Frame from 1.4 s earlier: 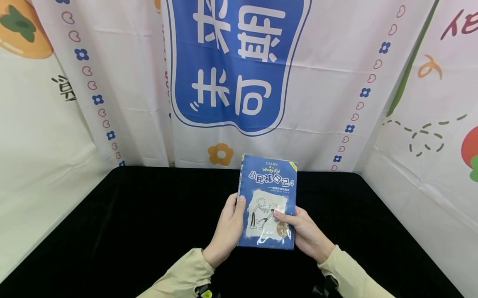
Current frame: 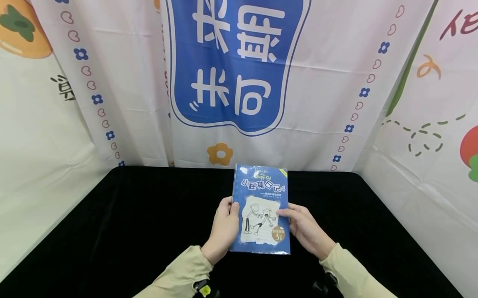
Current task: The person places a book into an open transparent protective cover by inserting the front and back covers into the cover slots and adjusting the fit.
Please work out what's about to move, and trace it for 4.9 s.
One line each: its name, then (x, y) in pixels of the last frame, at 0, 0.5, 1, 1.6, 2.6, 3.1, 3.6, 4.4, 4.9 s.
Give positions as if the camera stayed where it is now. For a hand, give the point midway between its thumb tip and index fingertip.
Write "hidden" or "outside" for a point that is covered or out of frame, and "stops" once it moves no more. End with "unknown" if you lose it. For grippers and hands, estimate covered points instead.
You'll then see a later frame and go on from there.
blue book with transparent cover: (261, 209) (261, 209) (260, 212) (257, 213) (257, 215) (257, 216) stops
left hand: (231, 201) (233, 199) (232, 203) (230, 205) (229, 207) (227, 211) stops
right hand: (267, 207) (268, 208) (267, 212) (268, 213) (269, 217) (270, 219) stops

